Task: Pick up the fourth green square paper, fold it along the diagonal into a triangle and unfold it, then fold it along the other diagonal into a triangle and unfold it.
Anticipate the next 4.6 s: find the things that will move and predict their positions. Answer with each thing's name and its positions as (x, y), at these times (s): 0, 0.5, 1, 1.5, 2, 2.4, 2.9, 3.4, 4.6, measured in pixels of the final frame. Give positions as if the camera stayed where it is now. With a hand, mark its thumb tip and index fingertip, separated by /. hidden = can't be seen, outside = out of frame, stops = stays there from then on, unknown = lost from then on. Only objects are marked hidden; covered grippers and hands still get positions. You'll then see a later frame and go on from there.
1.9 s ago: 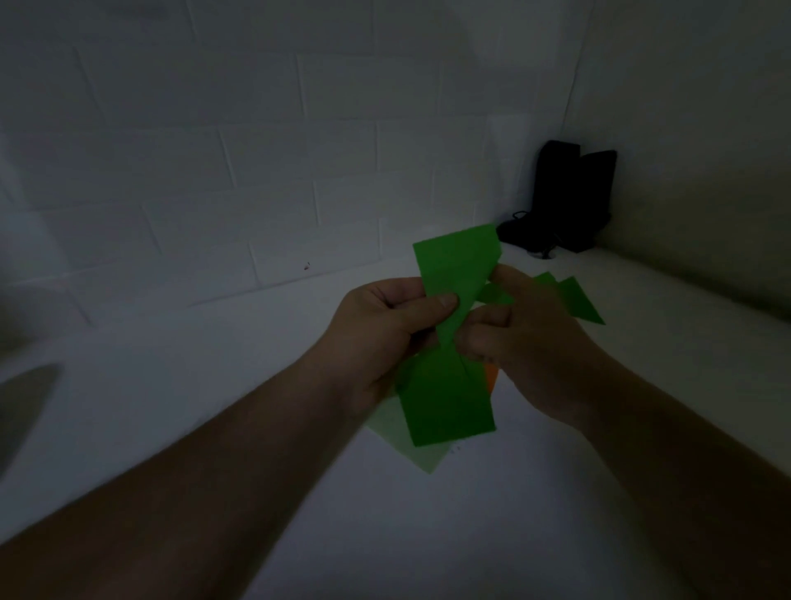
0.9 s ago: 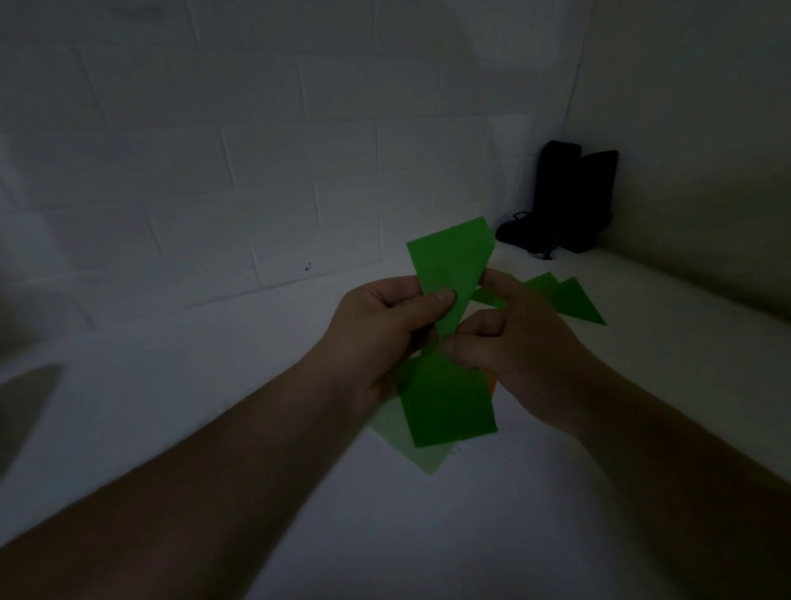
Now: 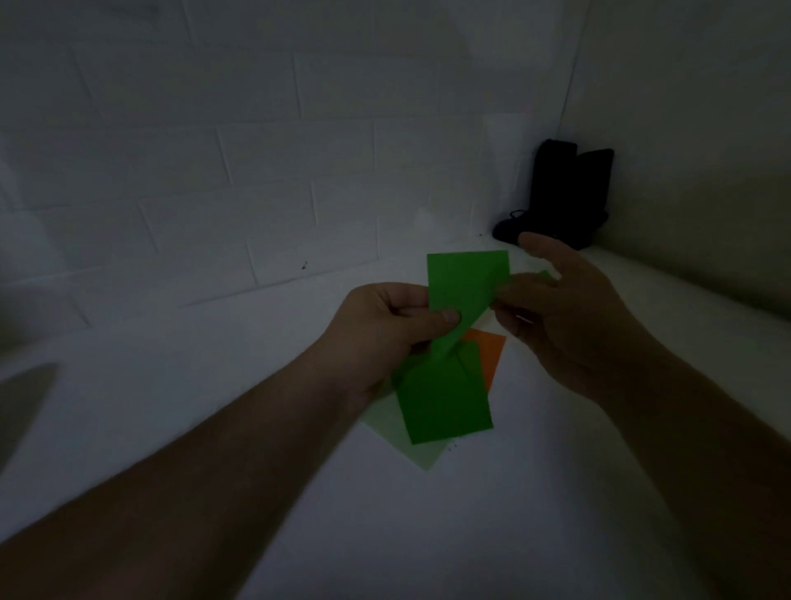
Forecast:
green square paper: (463, 288) (457, 280) (457, 280) (455, 275) (448, 260) (447, 254) (452, 258) (453, 266) (464, 278)
left hand: (452, 323)/(452, 313) (430, 283)/(437, 282) (432, 285)/(434, 271) (425, 282)/(432, 275) (436, 302)/(438, 278) (431, 289)/(433, 272) (432, 278)/(429, 278) (423, 273)/(425, 284) (447, 296)/(446, 280)
right hand: (496, 291)/(513, 236) (491, 292)/(494, 265) (488, 293)/(490, 274) (481, 288)/(479, 280) (477, 300)/(481, 279) (489, 287)/(489, 272) (492, 271)/(494, 277) (488, 272)/(487, 281) (484, 283)/(496, 264)

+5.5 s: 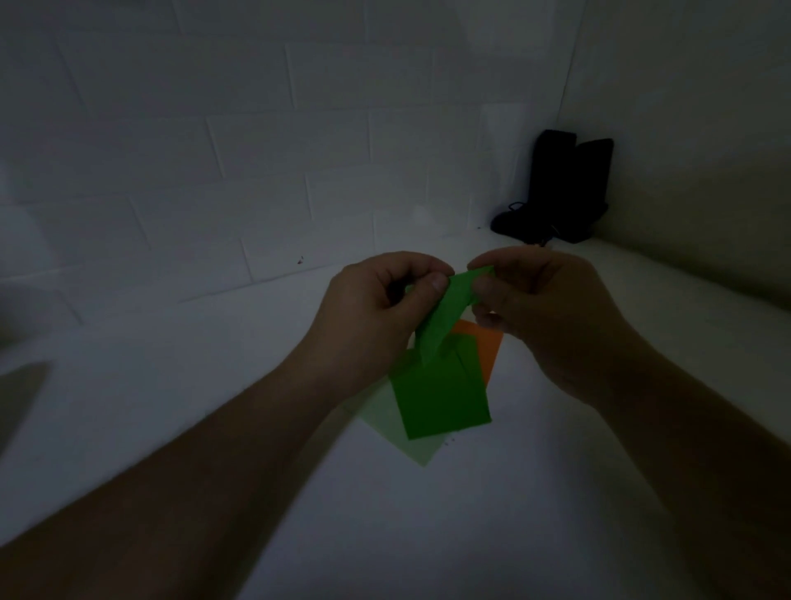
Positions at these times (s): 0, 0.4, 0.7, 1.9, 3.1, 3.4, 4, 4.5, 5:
green square paper: (449, 307) (447, 331) (445, 339) (457, 324) (454, 348) (450, 339) (434, 325) (434, 322) (453, 307)
left hand: (430, 278)/(445, 278) (444, 290)/(452, 294) (448, 296)/(455, 304) (449, 292)/(444, 308) (441, 320)/(445, 324) (442, 303)/(448, 316) (418, 291)/(418, 308) (416, 290)/(414, 306) (418, 307)/(427, 285)
right hand: (476, 284)/(473, 272) (473, 286)/(471, 293) (469, 291)/(468, 305) (485, 275)/(485, 289) (453, 317)/(454, 318) (460, 307)/(458, 312) (462, 303)/(463, 311) (468, 307)/(475, 322) (484, 271)/(467, 305)

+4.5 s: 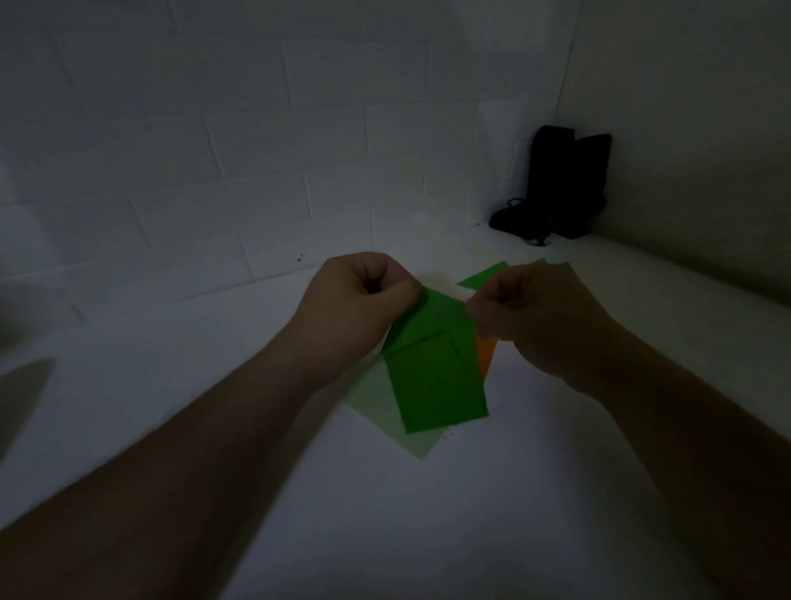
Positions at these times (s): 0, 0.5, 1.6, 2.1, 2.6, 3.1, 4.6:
green square paper: (431, 318) (450, 303) (461, 314) (443, 304) (456, 286) (454, 271) (454, 266)
left hand: (414, 287)/(412, 302) (416, 303)/(424, 281) (465, 321)/(440, 287) (418, 294)/(427, 262) (426, 304)/(443, 291) (422, 302)/(447, 295) (437, 315)/(440, 316)
right hand: (466, 302)/(472, 318) (480, 267)/(464, 300) (466, 304)/(455, 267) (455, 312)/(433, 314) (486, 299)/(455, 302) (460, 316)/(459, 294) (482, 287)/(503, 230)

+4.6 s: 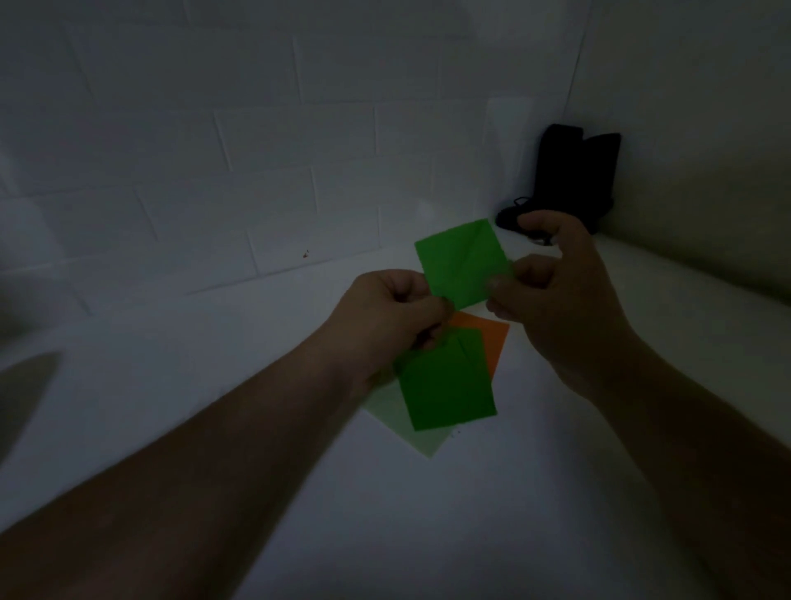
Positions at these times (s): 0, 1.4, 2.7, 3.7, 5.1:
left hand: (445, 312)/(449, 314) (447, 312)/(455, 291) (428, 310)/(442, 290) (455, 306)/(438, 262) (441, 300)/(417, 243)
right hand: (491, 286)/(513, 228) (470, 304)/(493, 230) (484, 309)/(493, 233) (469, 309)/(486, 229) (502, 293)/(517, 231)

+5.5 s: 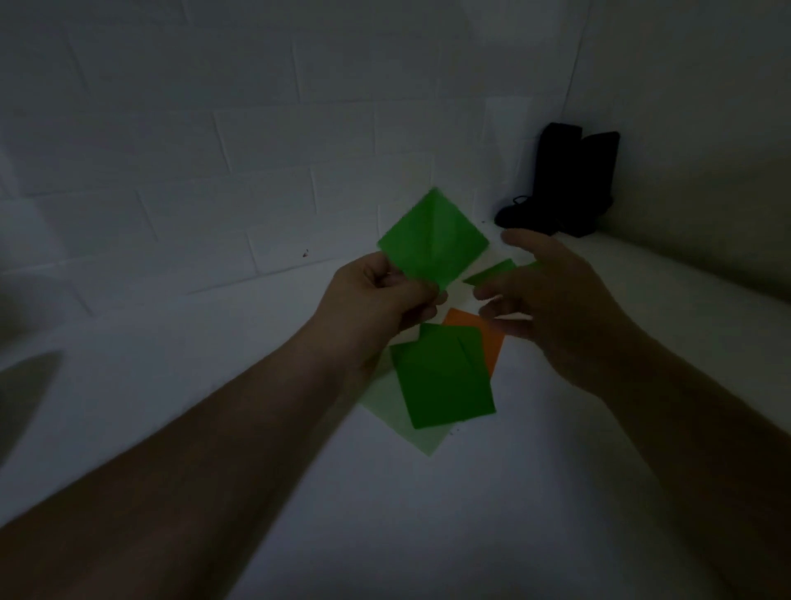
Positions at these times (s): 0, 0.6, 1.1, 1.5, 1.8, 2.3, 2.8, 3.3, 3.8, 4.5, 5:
green square paper: (434, 241) (449, 349) (438, 320) (443, 321) (441, 318) (454, 324) (448, 321) (441, 325) (448, 326) (437, 321) (438, 328)
left hand: (434, 294)/(435, 273) (450, 299)/(436, 239) (422, 281)/(429, 270) (444, 295)/(446, 276) (446, 301)/(452, 280) (456, 320)/(464, 281) (455, 309)/(460, 279) (446, 306)/(453, 280) (452, 301)/(457, 286) (452, 306)/(453, 283) (460, 316)/(448, 247)
right hand: (489, 289)/(499, 234) (465, 350)/(453, 238) (468, 336)/(452, 294) (471, 317)/(462, 291) (472, 302)/(467, 293) (470, 293)/(471, 284) (479, 291)/(475, 275) (474, 298)/(465, 289) (480, 292)/(472, 283) (486, 290)/(475, 267) (472, 309)/(468, 259)

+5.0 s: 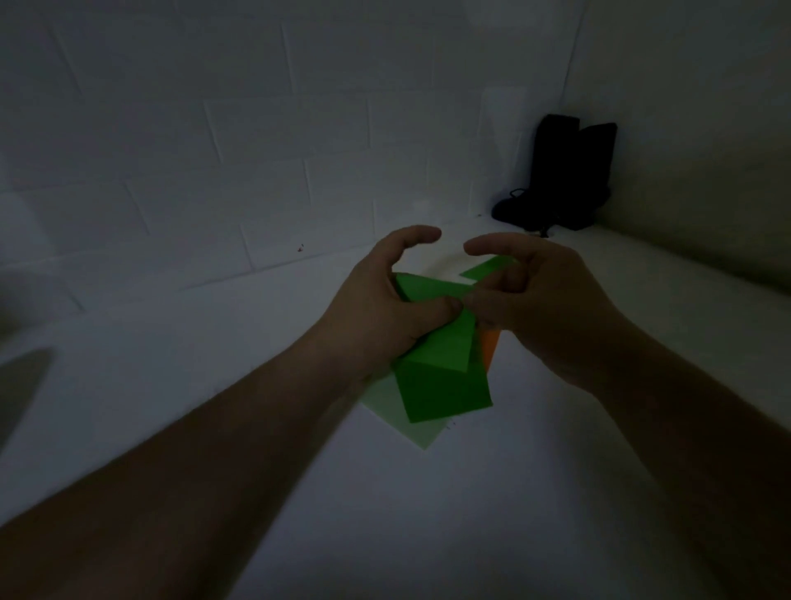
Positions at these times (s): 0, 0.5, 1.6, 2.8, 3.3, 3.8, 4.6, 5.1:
green square paper: (434, 322) (434, 324) (435, 312) (441, 298) (447, 298) (445, 290) (441, 309) (451, 290)
left hand: (456, 310)/(444, 239) (452, 312)/(410, 221) (445, 307)/(410, 230) (433, 304)/(453, 296) (443, 282)/(446, 266) (426, 272)/(434, 256) (426, 278)/(447, 272) (441, 286)/(433, 235)
right hand: (468, 303)/(464, 251) (464, 301)/(466, 245) (482, 285)/(476, 237) (465, 297)/(463, 284) (471, 292)/(475, 271) (474, 276)/(473, 258) (463, 308)/(469, 301) (473, 300)/(474, 298)

